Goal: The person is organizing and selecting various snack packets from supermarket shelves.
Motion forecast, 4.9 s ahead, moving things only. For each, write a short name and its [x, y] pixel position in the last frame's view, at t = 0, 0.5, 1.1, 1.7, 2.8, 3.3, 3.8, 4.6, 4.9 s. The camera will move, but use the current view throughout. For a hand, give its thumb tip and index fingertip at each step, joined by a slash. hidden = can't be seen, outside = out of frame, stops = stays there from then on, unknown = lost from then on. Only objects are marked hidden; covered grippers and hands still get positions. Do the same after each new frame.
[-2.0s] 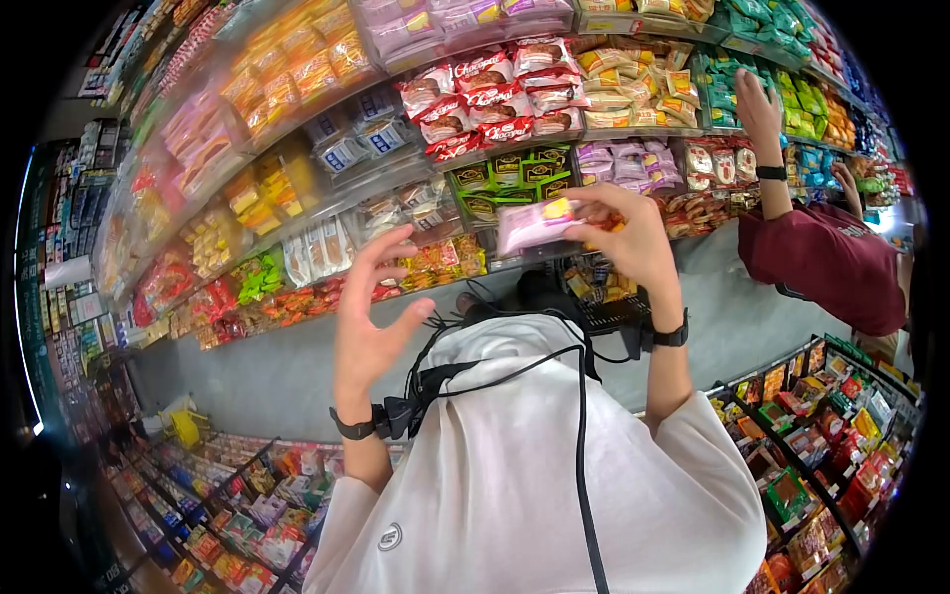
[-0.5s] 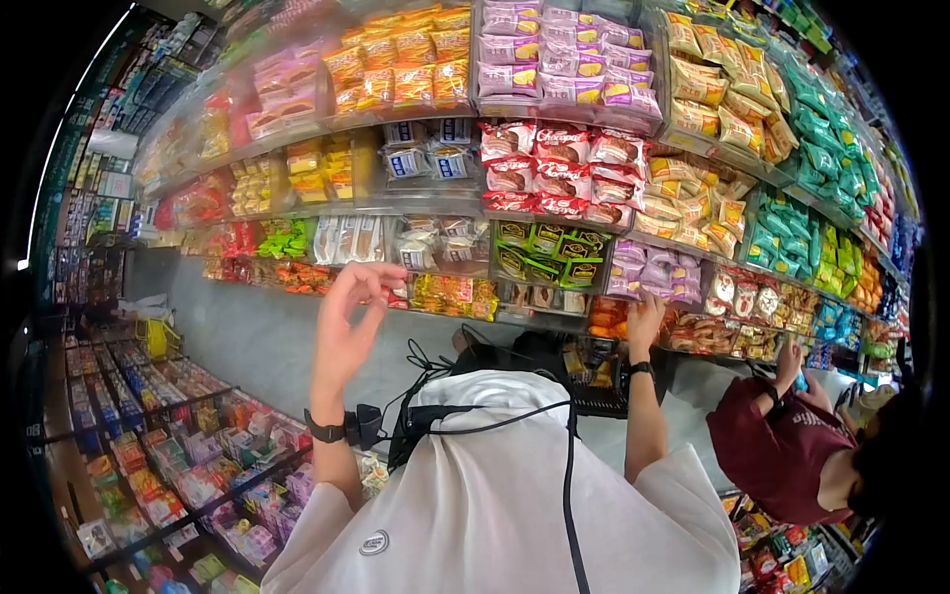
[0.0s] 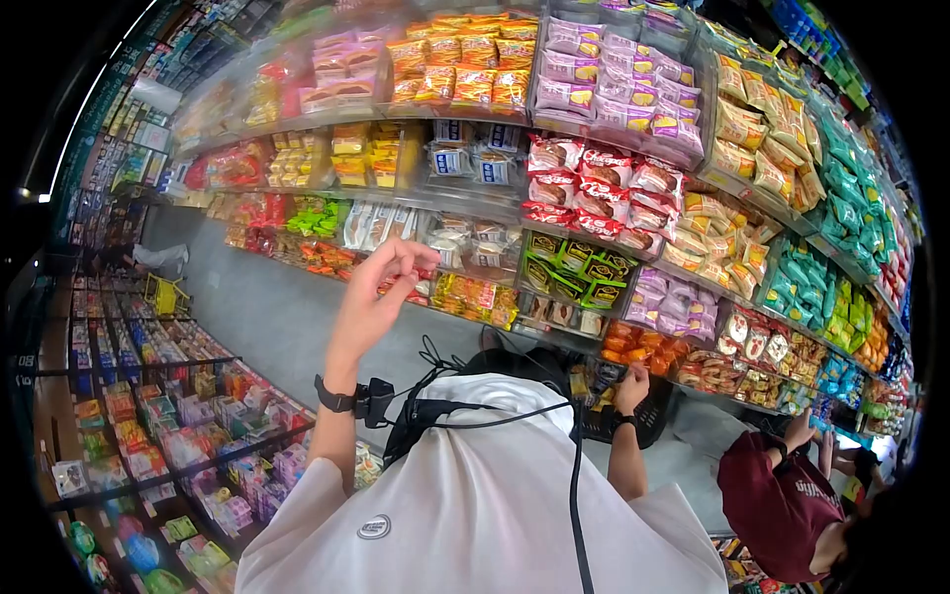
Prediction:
left hand: [415, 275]/[405, 275] [387, 249]/[371, 246] [310, 198]/[299, 200] [378, 68]/[378, 56] [375, 93]/[360, 100] [342, 254]/[330, 257] [342, 316]/[336, 321] [330, 314]/[326, 321] [315, 216]/[310, 226]
right hand: [635, 371]/[633, 364] [594, 382]/[588, 380] [551, 381]/[544, 379] [498, 425]/[494, 420] [515, 412]/[510, 406] [541, 384]/[543, 391] [535, 352]/[533, 363] [523, 346]/[522, 356] [524, 384]/[525, 388]

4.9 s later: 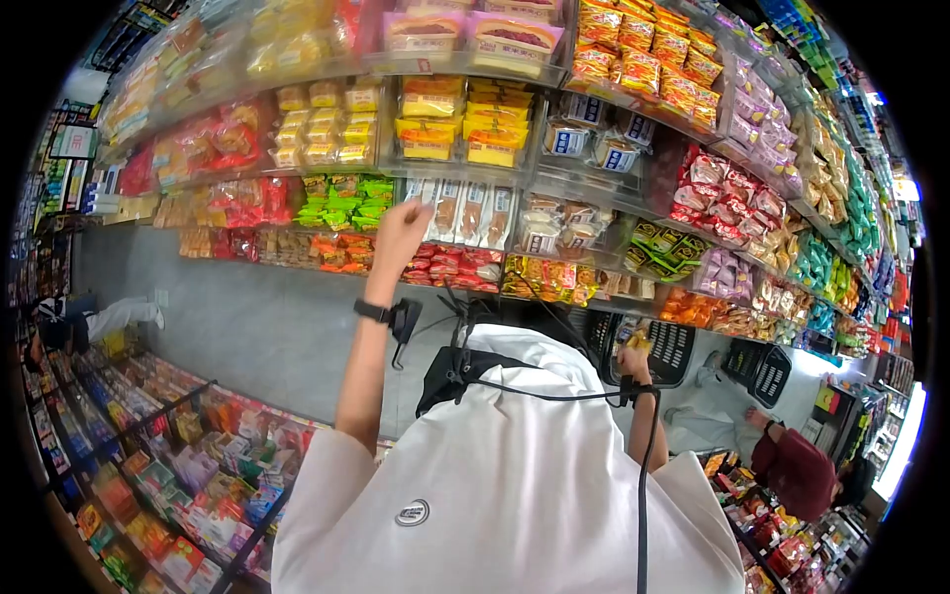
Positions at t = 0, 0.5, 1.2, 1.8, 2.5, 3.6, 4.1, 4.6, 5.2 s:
flat yellow pumpkin cake packet: [493, 144] [493, 144] [507, 129] [668, 357] [676, 480] [673, 478] [667, 474] [670, 476] [691, 499]
left hand: [431, 209]/[417, 224] [495, 137]/[492, 119] [495, 137]/[489, 129] [673, 358]/[666, 347] [692, 492]/[690, 487] [689, 487]/[688, 483] [683, 483]/[682, 479] [683, 486]/[683, 481] [701, 509]/[705, 499]
right hand: [617, 357]/[618, 361] [606, 395]/[601, 400] [621, 396]/[615, 402] [712, 396]/[708, 393] [702, 498]/[699, 493] outside outside [725, 561]/[731, 565] [710, 516]/[726, 522]

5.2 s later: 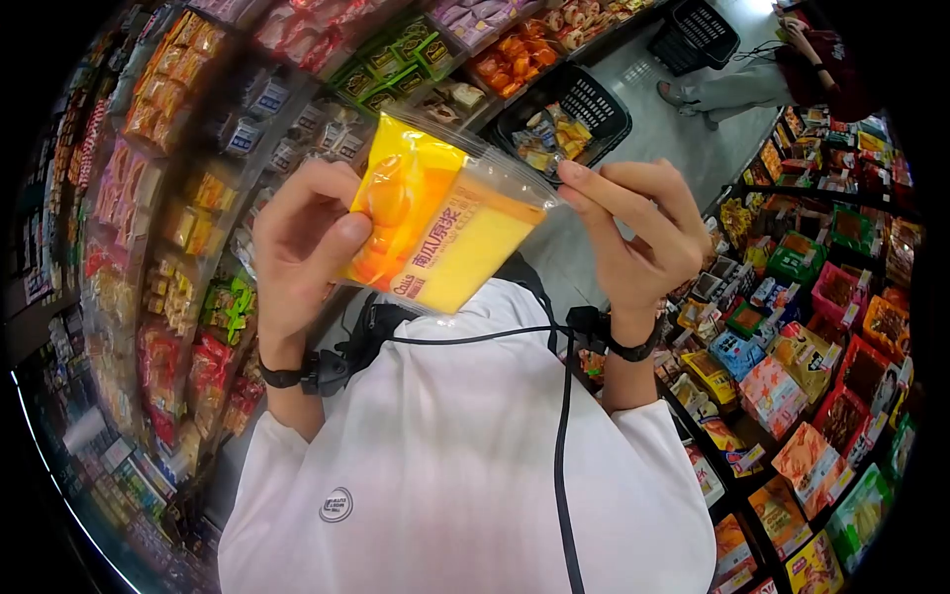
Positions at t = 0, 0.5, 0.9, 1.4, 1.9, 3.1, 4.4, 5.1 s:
flat yellow pumpkin cake packet: [445, 217] [417, 208] [413, 209] [412, 205] [436, 210] [464, 242] [396, 270] [167, 219]
left hand: [369, 227]/[366, 208] [332, 221]/[332, 204] [326, 225]/[325, 206] [335, 221]/[333, 204] [375, 221]/[369, 207] [417, 254]/[404, 245] [334, 288]/[333, 267] [160, 233]/[157, 232]
right hand: [553, 192]/[569, 164] [536, 186]/[537, 157] [546, 189]/[533, 146] [527, 177]/[513, 152] [545, 174]/[546, 193] [572, 218]/[546, 210] [466, 250]/[456, 250] [495, 210]/[511, 234]

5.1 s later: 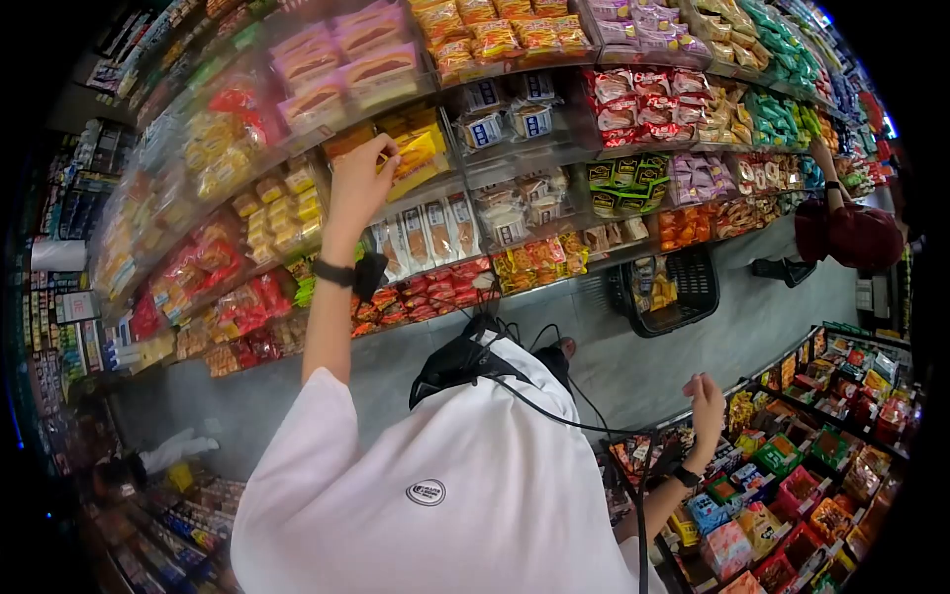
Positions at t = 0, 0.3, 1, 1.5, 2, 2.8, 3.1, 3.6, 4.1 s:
left hand: [398, 160]/[391, 154] [413, 153]/[413, 146] [415, 182]/[410, 180] [436, 212]/[428, 210] [455, 254]/[453, 251] [452, 312]/[450, 308] [462, 296]/[458, 291] [476, 251]/[471, 251] [500, 194]/[496, 193]
right hand: [697, 374]/[692, 392] [631, 397]/[624, 409] [579, 417]/[572, 419] [599, 403]/[589, 404] [601, 420]/[593, 417] [620, 410]/[609, 425] [618, 413]/[609, 419] [614, 408]/[607, 417] [606, 410]/[600, 409]

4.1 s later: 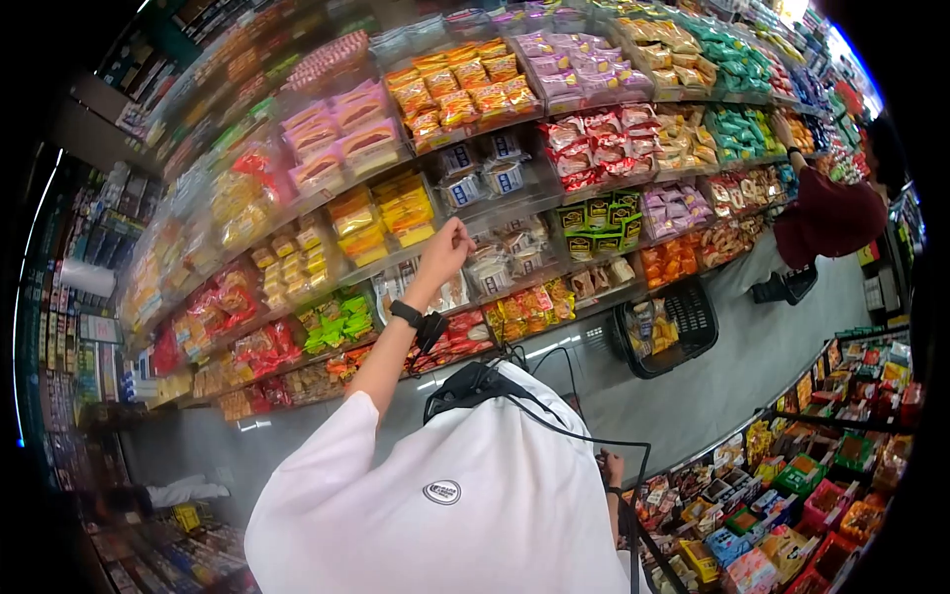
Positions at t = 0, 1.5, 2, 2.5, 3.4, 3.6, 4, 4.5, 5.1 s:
small wrapped cake with yellow label: hidden [276, 242] [287, 244] [298, 245] [405, 257] [481, 282] [601, 337] [659, 372] [665, 391]
left hand: [465, 239]/[461, 239] [309, 256]/[304, 240] [317, 249]/[302, 230] [307, 250]/[287, 243] [407, 261]/[412, 238] [481, 283]/[486, 259] [597, 344]/[592, 320] [652, 374]/[646, 348] [659, 396]/[651, 366]
right hand: [604, 448]/[598, 448] [575, 425]/[569, 433] [572, 428]/[565, 436] [585, 435]/[577, 443] [646, 327]/[644, 338] [643, 300]/[645, 287] [610, 368]/[616, 282] [644, 395]/[663, 330] [652, 415]/[673, 355]

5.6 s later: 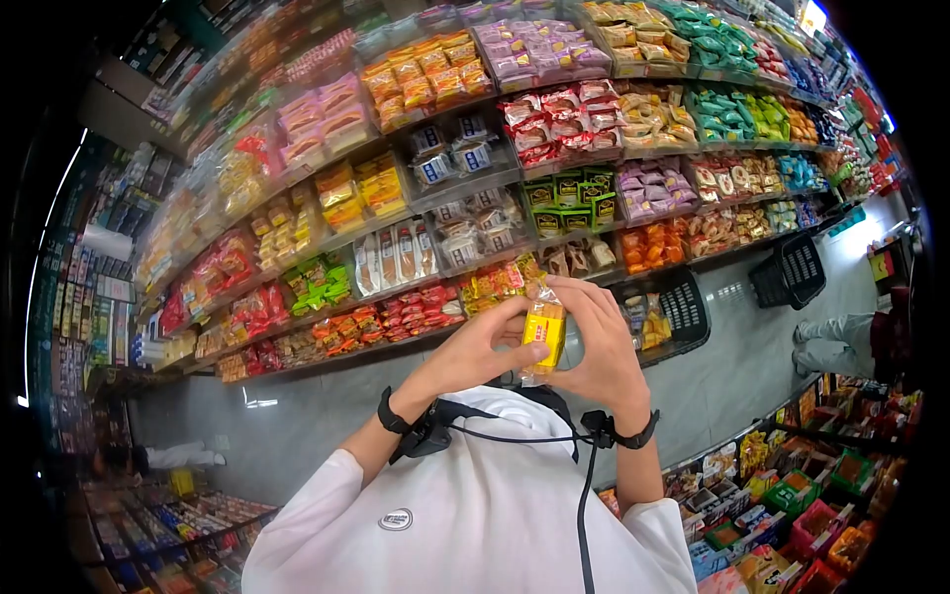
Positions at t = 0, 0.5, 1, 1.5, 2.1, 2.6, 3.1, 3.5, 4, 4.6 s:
small wrapped cake with yellow label: [543, 333] [521, 330] [417, 299] [290, 268] [269, 215] [269, 214] [269, 214] [269, 214] hidden hidden
pink sandwich cake packet: [346, 128] [346, 128] [346, 128] [346, 128] [346, 128] [346, 128] [346, 128] [346, 128] [339, 128] [320, 217]
left hand: [545, 349]/[548, 308] [524, 353]/[525, 307] [429, 337]/[428, 278] [291, 294]/[302, 252] [286, 217]/[283, 200] [295, 218]/[291, 202] [274, 221]/[273, 210] [295, 155]/[295, 144] [314, 129]/[317, 123] [277, 203]/[282, 185]
right hand: [532, 362]/[550, 292] [510, 361]/[524, 288] [429, 336]/[423, 271] [307, 279]/[306, 252] [467, 338]/[473, 342] [485, 397]/[484, 407] [503, 397]/[497, 406] [504, 393]/[495, 392] [506, 425]/[498, 425] [493, 282]/[496, 282]

